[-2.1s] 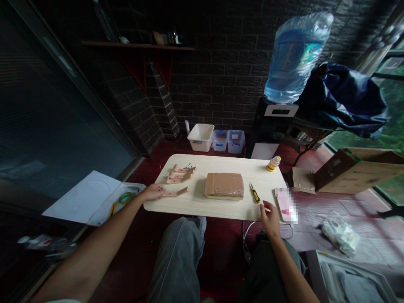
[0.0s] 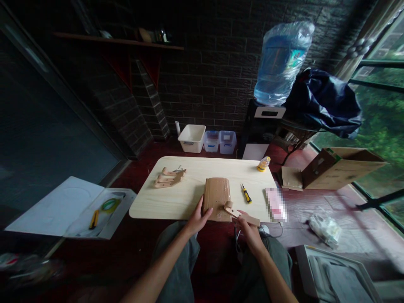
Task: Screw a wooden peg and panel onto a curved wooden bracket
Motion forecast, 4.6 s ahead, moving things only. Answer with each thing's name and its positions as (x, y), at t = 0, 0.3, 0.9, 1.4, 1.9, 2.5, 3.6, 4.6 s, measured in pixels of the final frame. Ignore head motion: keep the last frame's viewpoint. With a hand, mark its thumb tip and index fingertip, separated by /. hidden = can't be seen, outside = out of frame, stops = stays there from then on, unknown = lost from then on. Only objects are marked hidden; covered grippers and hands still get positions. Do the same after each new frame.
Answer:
curved wooden hook bracket: (241, 215) (240, 208) (227, 180) (231, 165) (237, 160) (236, 163) (223, 155) (224, 154)
left hand: (211, 208)/(205, 195) (212, 208)/(206, 193) (217, 187)/(217, 180) (221, 178)/(220, 169) (222, 175)/(222, 169) (221, 174)/(221, 169) (216, 166)/(215, 166) (215, 165)/(214, 165)
right hand: (241, 216)/(238, 212) (240, 209)/(239, 206) (229, 188)/(230, 186) (236, 172)/(234, 175) (241, 169)/(237, 168) (238, 171)/(238, 170) (241, 172)/(240, 171) (240, 186)/(246, 189)

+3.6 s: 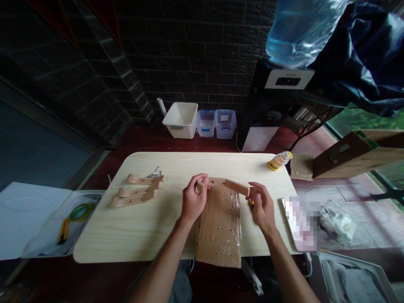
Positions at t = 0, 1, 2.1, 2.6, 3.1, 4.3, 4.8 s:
curved wooden hook bracket: (221, 183) (219, 179) (239, 185) (237, 185) (242, 184) (240, 184) (237, 187)
left hand: (207, 181)/(207, 178) (206, 179)/(205, 176) (211, 184)/(204, 168) (187, 138)/(184, 142) unknown
right hand: (254, 192)/(249, 185) (249, 205)/(257, 209) (249, 190)/(247, 190) (251, 190)/(246, 192) (255, 188)/(250, 191) (259, 186)/(250, 185) (260, 185)/(245, 187)

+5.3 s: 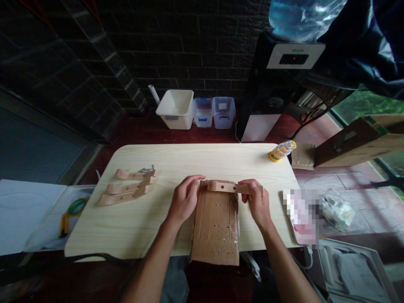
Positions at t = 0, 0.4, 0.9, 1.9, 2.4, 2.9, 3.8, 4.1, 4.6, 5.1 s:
curved wooden hook bracket: (229, 187) (228, 197) (227, 198) (228, 194) (227, 194) (227, 195) (227, 196) (228, 197) (228, 207) (228, 207)
taped cardboard panel: (217, 226) (218, 228) (218, 233) stops
small metal screw: hidden hidden hidden hidden hidden hidden hidden hidden (209, 208) (234, 217)
right hand: (252, 182)/(239, 185) (250, 188)/(238, 194) (251, 192)/(241, 197) (244, 188)/(239, 193) (246, 190)/(240, 190) (247, 190)/(241, 192) (286, 191)/(269, 186) (258, 189)/(259, 191) (269, 217)/(270, 210) (238, 225)/(238, 209)

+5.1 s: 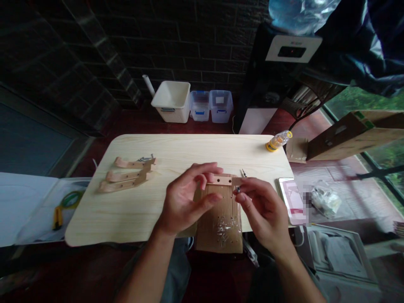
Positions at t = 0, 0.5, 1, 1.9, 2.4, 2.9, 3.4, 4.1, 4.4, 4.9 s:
small metal screw: (237, 190) (231, 174) (278, 160) (273, 164) (277, 162) (254, 167) (236, 172) (216, 178) hidden hidden
left hand: (221, 194)/(218, 166) (214, 188)/(214, 171) (218, 187)/(216, 174) (219, 185)/(217, 176) stops
right hand: (241, 198)/(242, 182) (238, 180)/(234, 171) (277, 164)/(283, 160) (274, 166)/(279, 165) (278, 164)/(282, 163) (257, 172)/(261, 167) (222, 179)/(216, 176) (222, 180)/(218, 178) (220, 182)/(215, 178) (217, 185)/(210, 180)

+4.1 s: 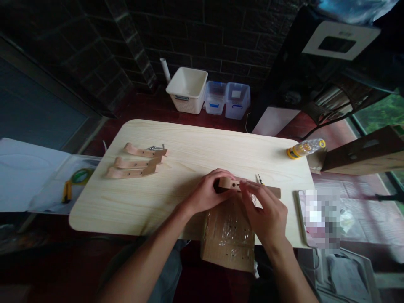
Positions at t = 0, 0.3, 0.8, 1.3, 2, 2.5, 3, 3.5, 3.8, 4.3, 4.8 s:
right hand: (246, 189)/(241, 186) (241, 190)/(236, 185) (237, 192)/(230, 186) (235, 193)/(229, 186) (235, 192)/(227, 187) (234, 192)/(227, 187) (235, 191)/(228, 186) (236, 194)/(229, 186) (236, 194)/(230, 186) (237, 194)/(231, 184) (238, 193)/(233, 183)

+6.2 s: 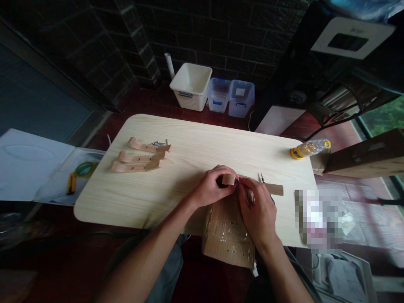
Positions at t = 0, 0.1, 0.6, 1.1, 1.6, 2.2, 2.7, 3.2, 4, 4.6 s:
yellow and black screwdriver: (263, 180) (263, 180) (263, 180) (272, 184) (312, 175) (266, 187) (259, 184) (254, 185) (245, 180) (242, 179)
right hand: (244, 189)/(240, 181) (253, 190)/(251, 182) (271, 194)/(275, 193) (275, 191)/(277, 194) (309, 181)/(315, 179) (264, 193)/(266, 184) (260, 190)/(261, 178) (255, 191)/(258, 173) (253, 190)/(257, 167) (253, 189)/(256, 169)

